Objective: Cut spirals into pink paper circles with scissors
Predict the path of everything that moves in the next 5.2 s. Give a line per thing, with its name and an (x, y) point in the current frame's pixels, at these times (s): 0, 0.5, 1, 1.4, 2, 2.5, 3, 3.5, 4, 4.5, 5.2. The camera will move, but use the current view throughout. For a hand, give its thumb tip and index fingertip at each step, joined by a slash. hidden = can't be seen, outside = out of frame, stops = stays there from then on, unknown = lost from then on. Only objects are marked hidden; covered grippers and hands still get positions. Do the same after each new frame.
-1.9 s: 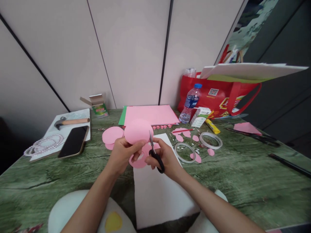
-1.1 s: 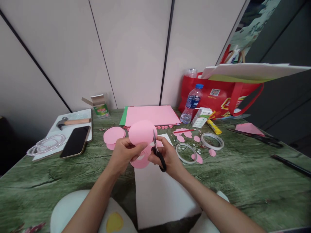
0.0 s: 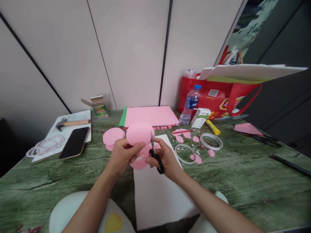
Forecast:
left hand: (145, 144)/(137, 155) (146, 146)/(139, 154) (145, 144)/(139, 151) (142, 144)/(139, 148) (142, 141)/(141, 148) (142, 142)/(137, 152) (146, 143)/(146, 152) (145, 145)/(139, 155) (145, 145)/(140, 152) (144, 144)/(139, 150) (145, 143)/(139, 154)
right hand: (144, 162)/(149, 143) (144, 162)/(150, 141) (145, 161)/(151, 142) (145, 160)/(151, 142) (144, 160)/(150, 143) (144, 161)/(151, 143) (144, 161)/(150, 144) (143, 164)/(149, 142) (143, 163)/(150, 142) (143, 164)/(151, 143) (140, 167)/(147, 146)

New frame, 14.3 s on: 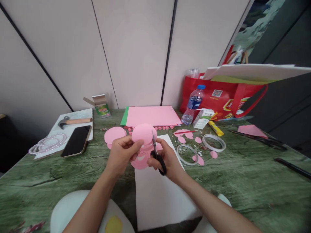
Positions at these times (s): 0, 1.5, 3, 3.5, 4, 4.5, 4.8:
left hand: (143, 141)/(137, 151) (146, 144)/(141, 150) (149, 144)/(144, 152) (147, 144)/(143, 151) (146, 142)/(143, 149) (149, 145)/(145, 152) (149, 145)/(146, 151)
right hand: (145, 161)/(151, 143) (144, 164)/(153, 146) stops

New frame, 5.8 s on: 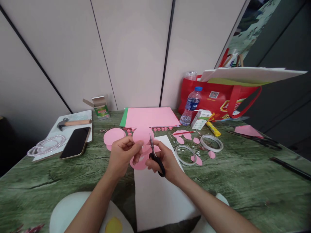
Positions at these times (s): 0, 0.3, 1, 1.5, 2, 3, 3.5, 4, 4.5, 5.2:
left hand: (143, 142)/(139, 149) (145, 143)/(142, 152) (147, 146)/(144, 152) (145, 144)/(138, 153) (143, 142)/(139, 150) (148, 147)/(144, 156) (146, 145)/(142, 155) (144, 143)/(139, 154) (141, 140)/(139, 150) (147, 145)/(142, 158)

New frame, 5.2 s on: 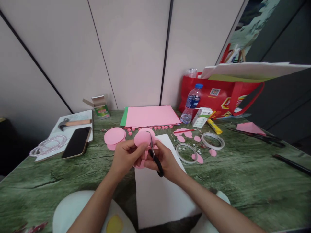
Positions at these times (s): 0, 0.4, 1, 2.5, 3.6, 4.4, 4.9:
left hand: (147, 144)/(143, 156) (144, 143)/(141, 155) (139, 140)/(138, 148) (146, 143)/(143, 156) (145, 143)/(142, 155) (148, 144)/(143, 155) (141, 140)/(141, 146)

